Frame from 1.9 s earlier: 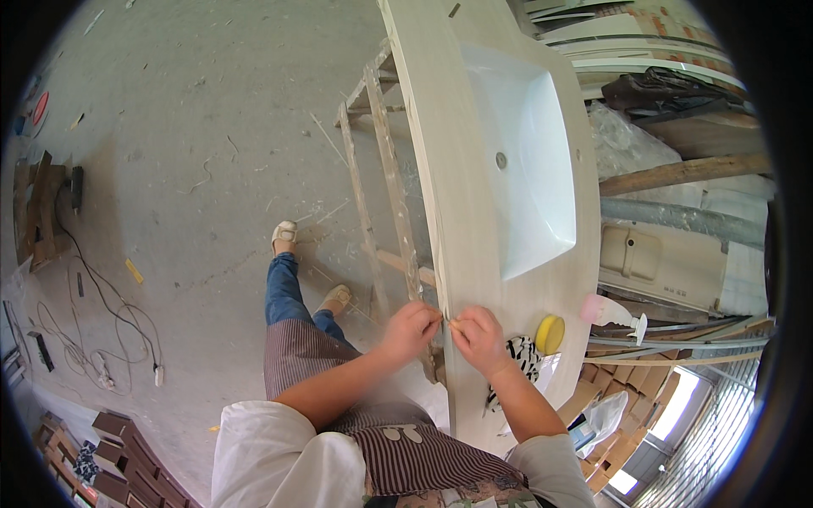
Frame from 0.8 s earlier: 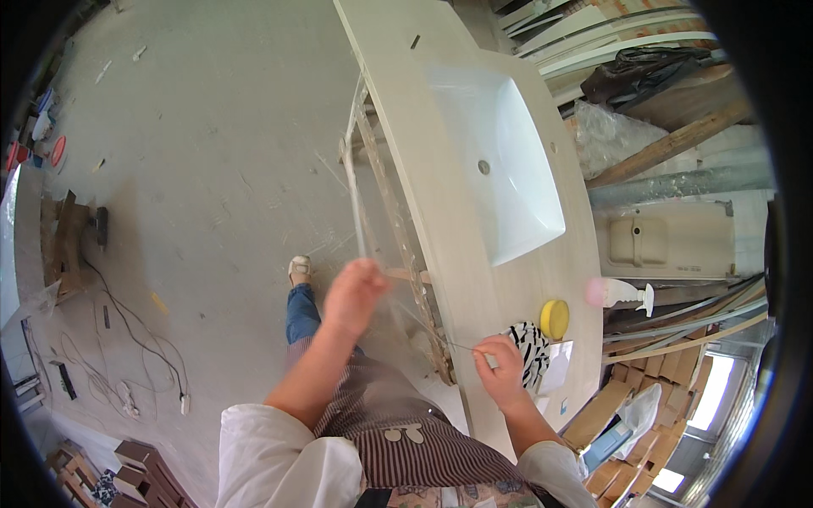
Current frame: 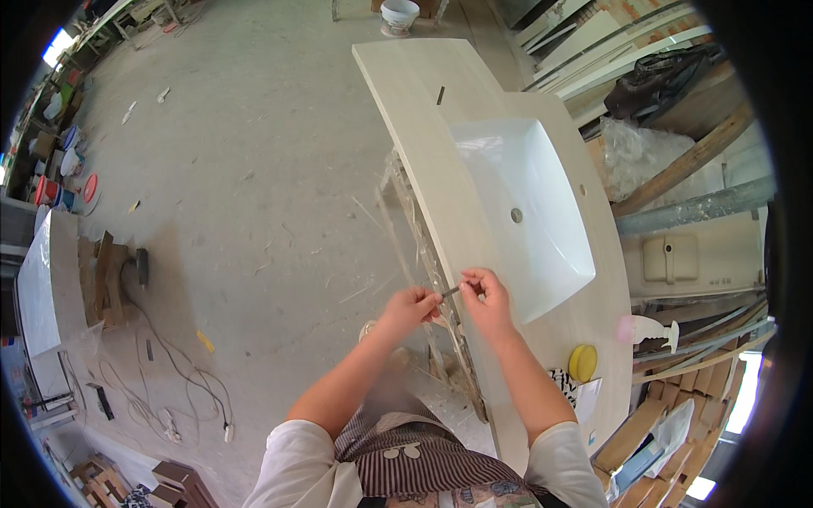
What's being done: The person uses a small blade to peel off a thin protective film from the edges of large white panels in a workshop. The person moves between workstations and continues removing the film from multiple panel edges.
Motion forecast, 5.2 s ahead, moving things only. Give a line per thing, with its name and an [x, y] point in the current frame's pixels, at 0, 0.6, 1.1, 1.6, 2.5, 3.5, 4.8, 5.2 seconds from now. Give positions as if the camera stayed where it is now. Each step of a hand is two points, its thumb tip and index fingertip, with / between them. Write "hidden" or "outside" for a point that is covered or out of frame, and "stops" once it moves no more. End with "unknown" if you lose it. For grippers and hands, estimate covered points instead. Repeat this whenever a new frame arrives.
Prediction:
small thin metal blade: [452, 291] [438, 233] [442, 249] [448, 271] [455, 297] [469, 340] [480, 379] [486, 397]
left hand: [439, 296]/[440, 299] [429, 236]/[426, 239] [433, 254]/[431, 255] [438, 275]/[437, 277] [446, 303]/[444, 302] [461, 345]/[459, 344] [472, 383]/[469, 382] [478, 401]/[476, 399]
right hand: [461, 284]/[463, 277] [447, 232]/[446, 229] [451, 250]/[452, 248] [458, 271]/[458, 268] [466, 297]/[466, 296] [480, 342]/[480, 340] [488, 381]/[489, 379] [494, 397]/[495, 396]

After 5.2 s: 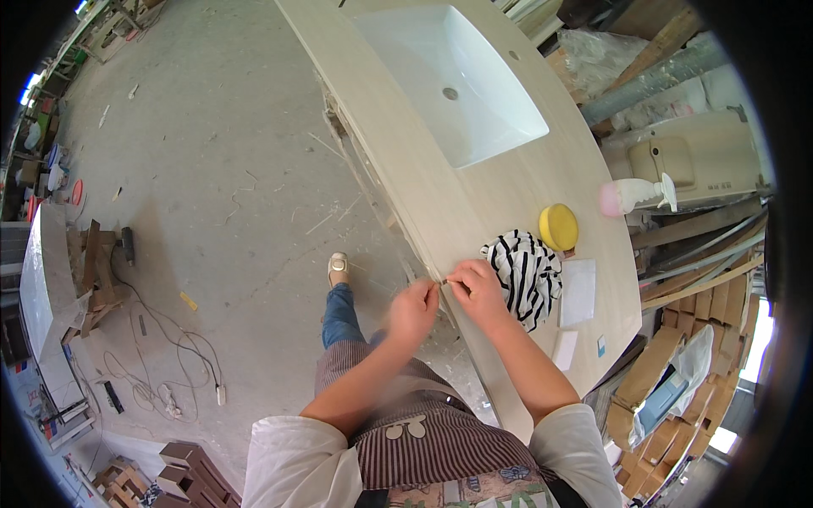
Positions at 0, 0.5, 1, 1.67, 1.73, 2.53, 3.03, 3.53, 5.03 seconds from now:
small thin metal blade: [443, 282] [437, 275] [436, 273] [442, 284] [442, 285] [456, 310] [467, 332] [475, 350] [500, 404]
left hand: [435, 288]/[433, 288] [428, 282]/[427, 283] [429, 280]/[427, 278] [432, 290]/[431, 289] [433, 291]/[432, 291] [447, 315]/[446, 315] [459, 338]/[456, 337] [467, 356]/[464, 354] [433, 369]/[440, 375]
right hand: [453, 282]/[453, 279] [449, 275]/[448, 271] [447, 274]/[448, 270] [452, 284]/[452, 282] [453, 286]/[453, 284] [466, 310]/[467, 306] [477, 332]/[477, 329] [484, 351]/[484, 348] [509, 412]/[511, 406]

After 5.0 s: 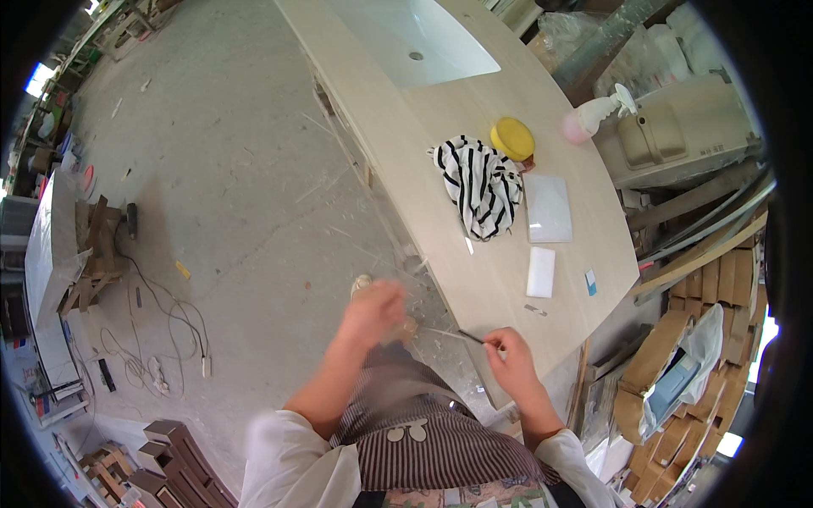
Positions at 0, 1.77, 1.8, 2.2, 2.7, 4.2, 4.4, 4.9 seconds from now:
small thin metal blade: [473, 338] [401, 191] [398, 185] [393, 168] [406, 187] [411, 238] [404, 204] [371, 141]
long thin strip of protective film: [429, 329] [351, 163] [349, 161] [336, 159] [336, 159] hidden hidden hidden
left hand: [390, 283]/[399, 292] [338, 215]/[336, 209] [348, 206]/[345, 199] [392, 176]/[387, 171] [405, 197]/[401, 193] [395, 240]/[397, 241] [393, 212]/[394, 218] [360, 146]/[358, 150]
right hand: [484, 348]/[487, 341] [413, 189]/[415, 178] [410, 183]/[412, 172] [394, 164]/[397, 156] [410, 185]/[411, 181] [427, 235]/[426, 225] [411, 197]/[411, 190] [382, 137]/[380, 134]

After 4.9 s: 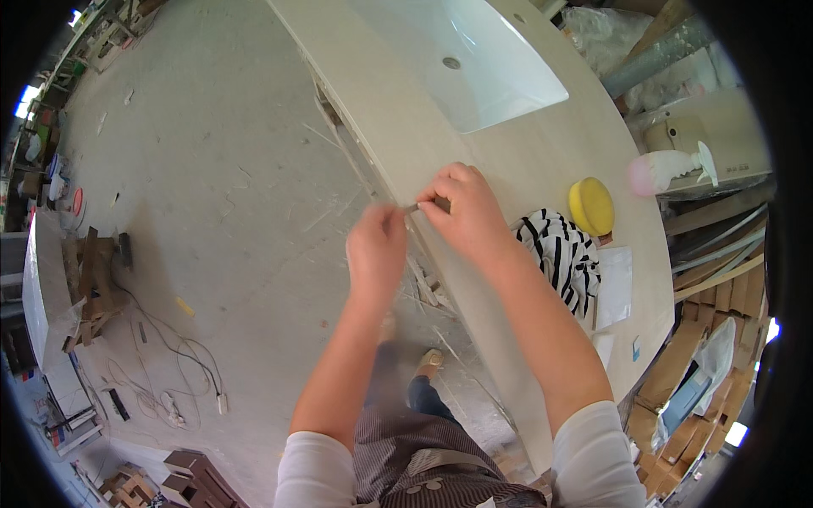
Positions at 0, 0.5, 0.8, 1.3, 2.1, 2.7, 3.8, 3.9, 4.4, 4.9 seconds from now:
small thin metal blade: [413, 207] [412, 213] [422, 231] [437, 262] [469, 332] [494, 380] [499, 389] [501, 391] [506, 406] [514, 424]
curled strip of protective film: hidden hidden hidden hidden hidden hidden hidden hidden [503, 408] [508, 424]
left hand: [397, 212]/[394, 216] [397, 218]/[394, 220] [406, 236]/[403, 237] [424, 270]/[422, 270] [458, 339]/[455, 339] [484, 386]/[480, 384] [486, 391]/[484, 395] [487, 393]/[486, 399] [496, 409]/[493, 413] [506, 427]/[503, 429]
right hand: [429, 204]/[427, 199] [427, 213]/[427, 208] [438, 231]/[437, 226] [455, 264]/[454, 259] [487, 334]/[487, 332] [507, 381]/[509, 380] [515, 392]/[516, 392] [515, 395]/[516, 394] [520, 408]/[521, 407] [527, 425]/[528, 424]

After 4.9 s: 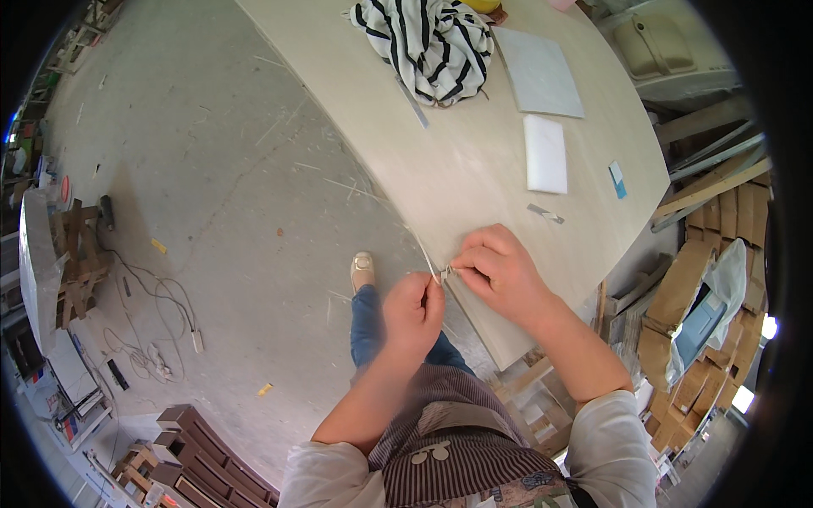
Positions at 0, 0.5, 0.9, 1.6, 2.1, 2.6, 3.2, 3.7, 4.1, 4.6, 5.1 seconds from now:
small thin metal blade: [445, 271] [464, 299] [473, 318] [491, 348] [502, 358] [519, 396] [498, 368] [411, 195] [420, 197] [468, 281] [505, 356]
curled strip of protective film: [436, 271] [460, 299] [479, 308] [504, 330] [501, 336] [519, 387] hidden hidden hidden hidden hidden
left hand: [437, 280]/[434, 285] [456, 307]/[452, 311] [464, 322]/[461, 328] [484, 355]/[481, 360] [499, 366]/[497, 369] [502, 405]/[498, 402] [468, 366]/[464, 363] [410, 203]/[399, 193] [420, 208]/[411, 199] [464, 283]/[455, 276] [495, 347]/[494, 345]
right hand: [464, 270]/[461, 265] [480, 299]/[479, 295] [485, 314]/[491, 311] [504, 348]/[502, 343] [516, 357]/[515, 354] [535, 405]/[529, 399] [506, 368]/[508, 361] [419, 200]/[423, 196] [429, 199]/[430, 195] [480, 289]/[478, 288] [518, 363]/[518, 364]

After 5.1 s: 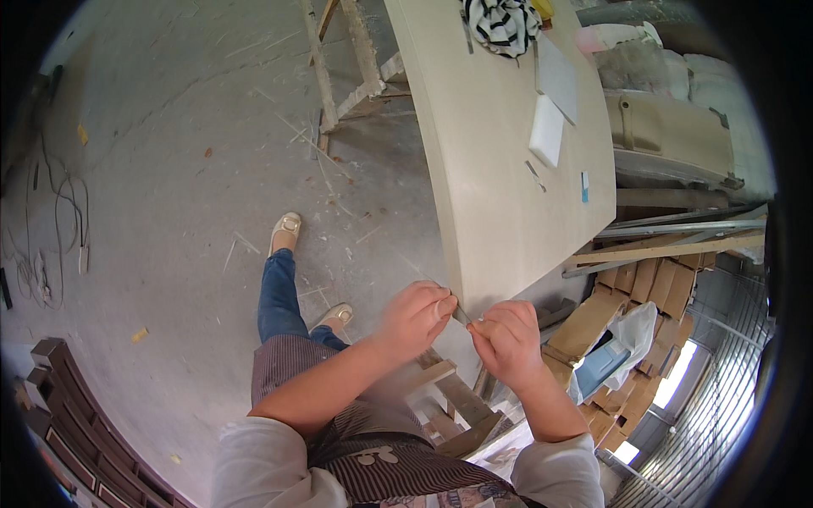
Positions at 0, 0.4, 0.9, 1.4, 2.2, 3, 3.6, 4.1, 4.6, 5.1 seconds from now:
small thin metal blade: [462, 317] [463, 319] [463, 323] [462, 325] [445, 337] [532, 312] [596, 213] [588, 204] stops
left hand: [447, 309]/[454, 302] [446, 307]/[456, 300] [441, 319]/[458, 305] [443, 317]/[455, 307] [377, 314]/[383, 301] [528, 308]/[519, 313] [594, 201]/[590, 198] [589, 200]/[589, 197] stops
right hand: [473, 329]/[480, 326] [474, 330]/[481, 329] [465, 336]/[474, 341] [464, 337]/[471, 343] [456, 358]/[462, 357] [532, 321]/[532, 314] [595, 230]/[591, 229] [586, 209]/[581, 210] stops

